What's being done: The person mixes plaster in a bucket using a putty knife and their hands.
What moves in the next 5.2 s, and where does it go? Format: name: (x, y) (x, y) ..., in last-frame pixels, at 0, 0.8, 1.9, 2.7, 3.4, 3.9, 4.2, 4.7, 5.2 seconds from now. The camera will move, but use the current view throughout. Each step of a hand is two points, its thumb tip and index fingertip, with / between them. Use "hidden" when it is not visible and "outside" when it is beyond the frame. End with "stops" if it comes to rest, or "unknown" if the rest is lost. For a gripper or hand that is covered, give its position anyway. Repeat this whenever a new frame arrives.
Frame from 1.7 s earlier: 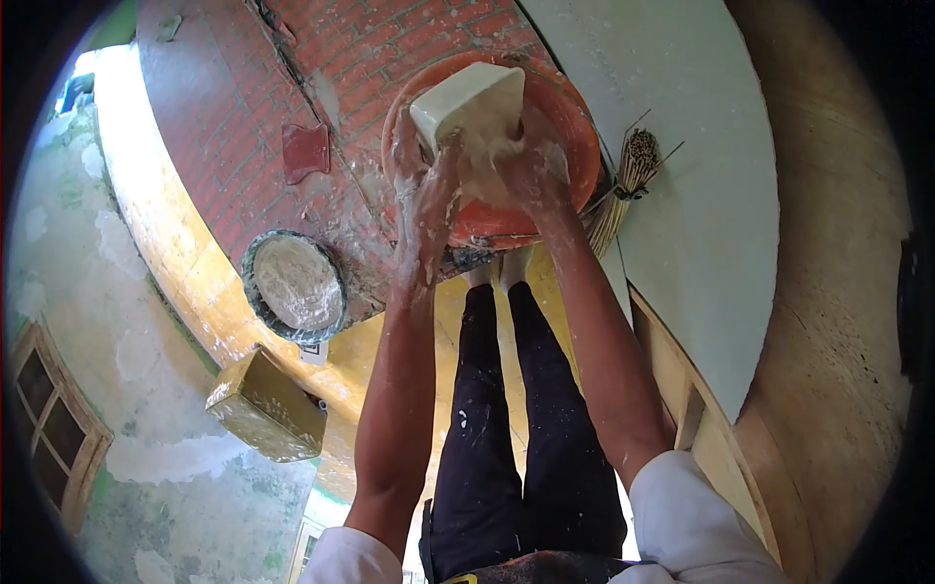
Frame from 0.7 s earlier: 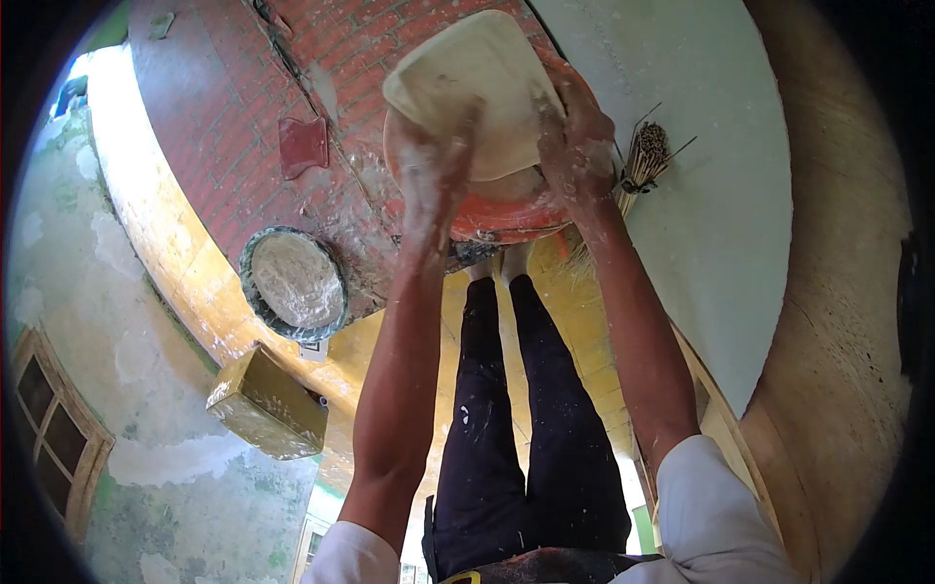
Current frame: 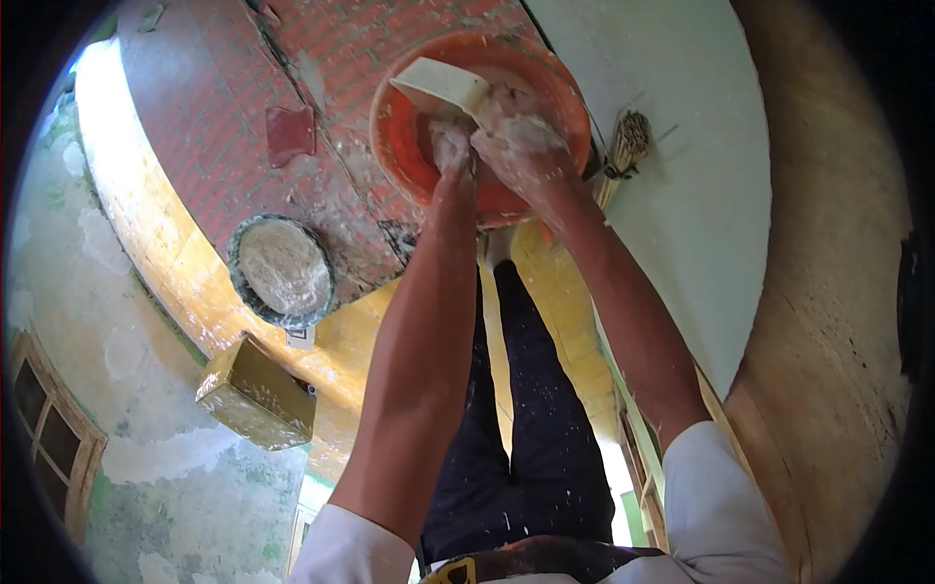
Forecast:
white rectangular plastic container: (441, 89) (482, 100) (434, 124) (464, 114) (450, 119) (477, 101) (476, 109) (460, 116) (422, 119)
left hand: (460, 116)/(462, 117) (462, 126)/(457, 118) (462, 113)/(460, 110) (438, 177)/(407, 107) (425, 159)/(404, 120) (467, 138)/(463, 129) (474, 120)/(471, 122) (405, 134)/(410, 105) (398, 133)/(399, 91)
right hand: (487, 142)/(486, 107) (512, 135)/(506, 127) (484, 127)/(481, 107) (498, 103)/(486, 93) (496, 140)/(494, 118) (539, 116)/(554, 82) (532, 134)/(536, 95) (525, 134)/(529, 108) (460, 140)/(467, 127)

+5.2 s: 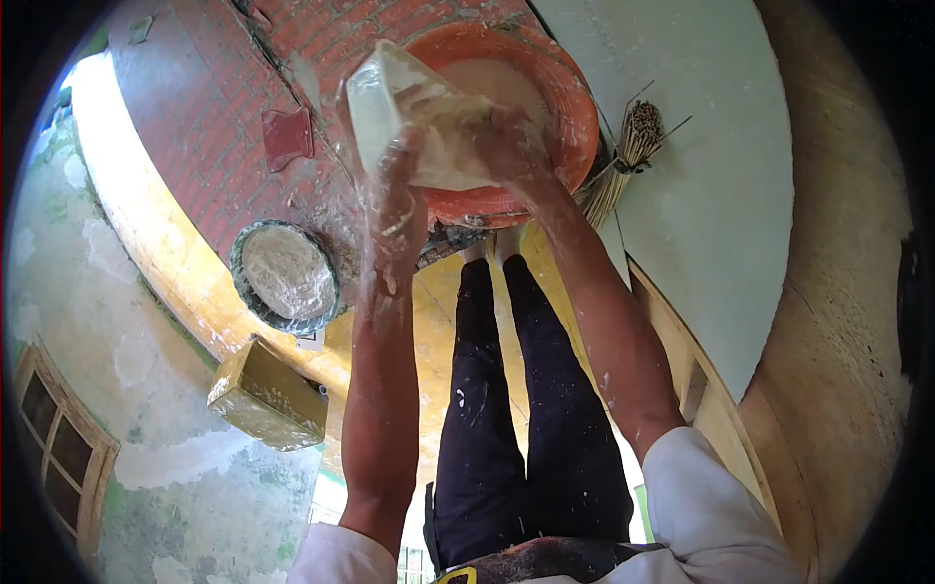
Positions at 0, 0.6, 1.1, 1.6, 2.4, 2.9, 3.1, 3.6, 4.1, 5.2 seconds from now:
white rectangular plastic container: (419, 117) (405, 133) (422, 105) (432, 100) (447, 118) (468, 122) (507, 132) (477, 85) (470, 109) (462, 133)
left hand: (389, 135)/(390, 89) (327, 124)/(359, 89) (373, 138)/(372, 63) (410, 136)/(354, 103) (415, 137)/(389, 104) (402, 107)/(405, 94) (459, 120)/(450, 103) (464, 116)/(466, 119) (437, 108)/(410, 70) (405, 192)/(374, 157)
right hand: (461, 137)/(468, 122) (458, 135)/(458, 128) (460, 127)/(449, 81) (422, 161)/(423, 96) (495, 111)/(495, 89) (519, 115)/(525, 100) (535, 149)/(548, 120) (507, 152)/(516, 106) (518, 121)/(506, 115) (496, 119)/(504, 113)

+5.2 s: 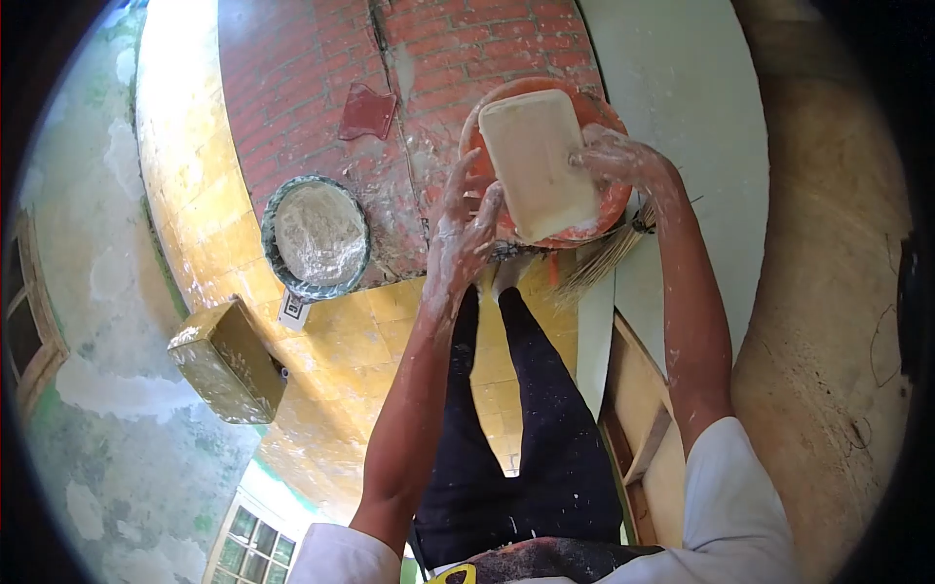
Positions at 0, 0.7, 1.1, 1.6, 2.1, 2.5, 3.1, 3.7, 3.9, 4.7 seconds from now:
white rectangular plastic container: (538, 164) (404, 222) (481, 199) (566, 192) (539, 159) (551, 161) (485, 201) (447, 204) (463, 194) (394, 223)
left hand: (496, 188)/(474, 154) (376, 238)/(371, 217) (448, 221)/(434, 181) (474, 186)/(469, 177) (487, 188)/(446, 173) (490, 191)/(453, 163) (434, 223)/(417, 183) (405, 220)/(393, 178) (428, 203)/(409, 162) (360, 236)/(351, 216)
right hand: (569, 162)/(571, 160) (440, 224)/(450, 207) (504, 194)/(513, 186) (581, 161)/(575, 165) (552, 149)/(574, 127) (570, 146)/(571, 133) (517, 188)/(532, 169) (471, 194)/(470, 185) (485, 182)/(481, 173) (421, 223)/(434, 214)

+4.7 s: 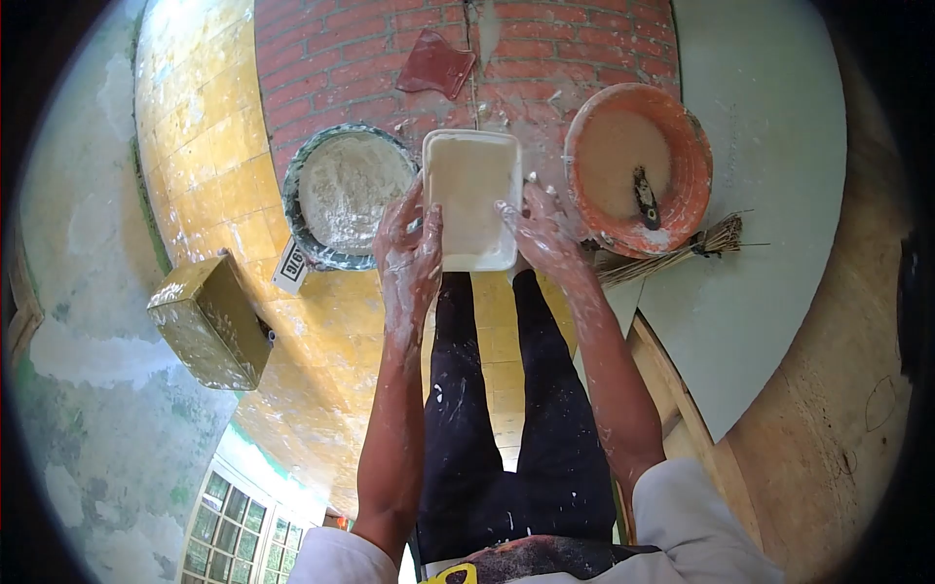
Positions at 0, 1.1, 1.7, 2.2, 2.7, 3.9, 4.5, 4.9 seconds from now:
red plastic scraper: (435, 66) (435, 66) (435, 66) (435, 66) (432, 63) (341, 194) (368, 188) (463, 185)
green basin of plaster powder: (349, 196) (349, 196) (353, 195) (366, 191) (366, 191) (328, 192) (336, 192) (345, 192)
left hand: (440, 211)/(427, 184) (403, 269)/(417, 265) (376, 257)/(387, 261) (372, 251)/(377, 254) (355, 243)/(342, 241) (310, 240)/(301, 234) (313, 242)/(305, 235) (316, 239)/(311, 234)
right hand: (504, 207)/(514, 198) (630, 186)/(644, 172) (621, 201)/(636, 185) (617, 147)/(627, 130) (436, 80)/(482, 42) (348, 191)/(339, 162) (373, 186)/(372, 153) (466, 185)/(479, 147)

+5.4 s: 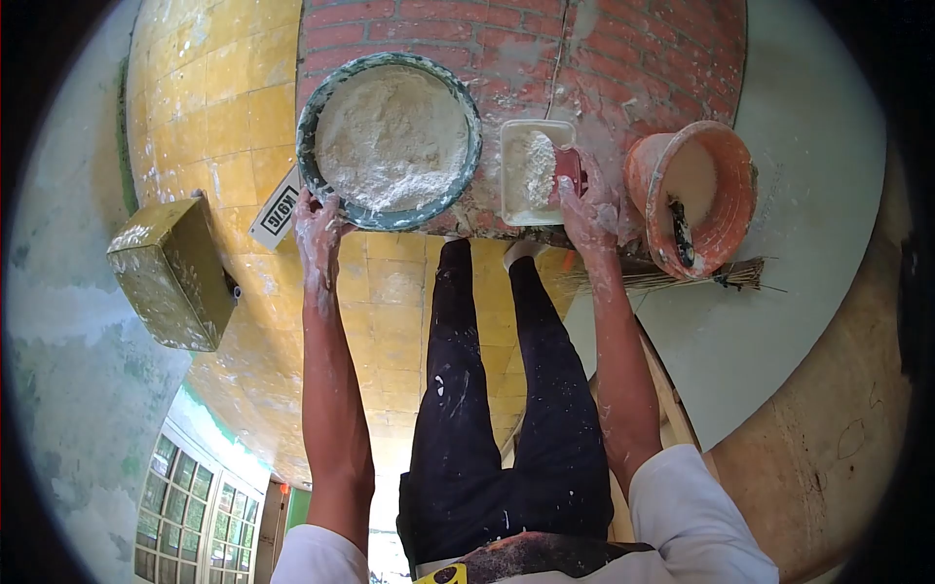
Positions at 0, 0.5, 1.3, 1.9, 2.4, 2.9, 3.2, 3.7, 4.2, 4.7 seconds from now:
red plastic scraper: (557, 171) (566, 170) (566, 172) (565, 166) (424, 131) (427, 120) (419, 143) (434, 155) (545, 160) (560, 171)
left hand: (336, 191)/(331, 179) (336, 193)/(332, 181) (336, 191)/(336, 180) (335, 190)/(334, 179) (335, 192)/(331, 176) (335, 211)/(349, 203) (387, 234)/(406, 232) (471, 243)/(466, 232) (483, 245)/(481, 237) (487, 244)/(486, 238)
right hand: (567, 182)/(574, 149) (573, 189)/(569, 145) (572, 187)/(575, 143) (571, 183)/(576, 143) (447, 142)/(446, 109) (438, 122)/(442, 100) (437, 144)/(444, 116) (454, 153)/(461, 128) (560, 167)/(572, 149) (570, 187)/(576, 172)

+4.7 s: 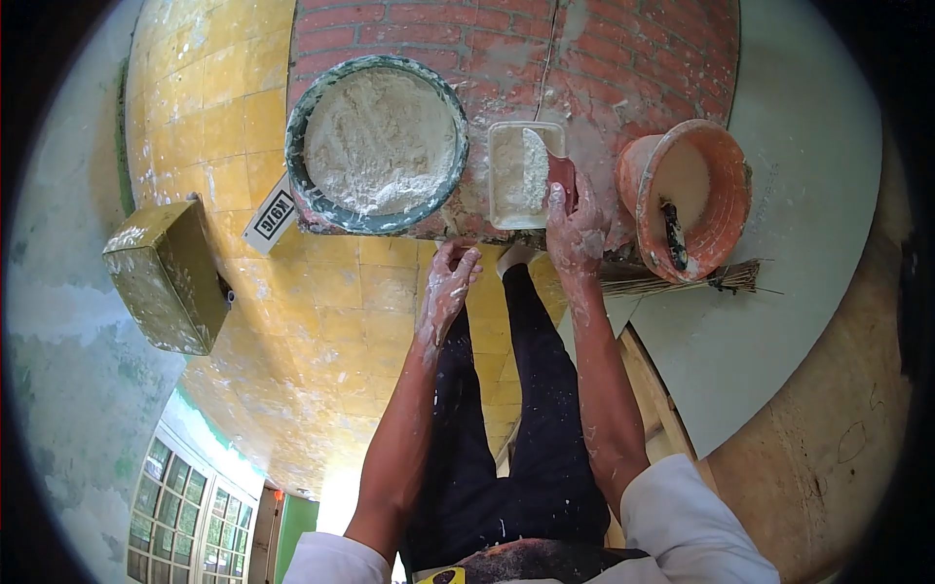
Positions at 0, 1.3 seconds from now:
left hand: (475, 248)/(474, 242) (510, 226)/(473, 185)
right hand: (558, 189)/(565, 174) (567, 167)/(573, 155)

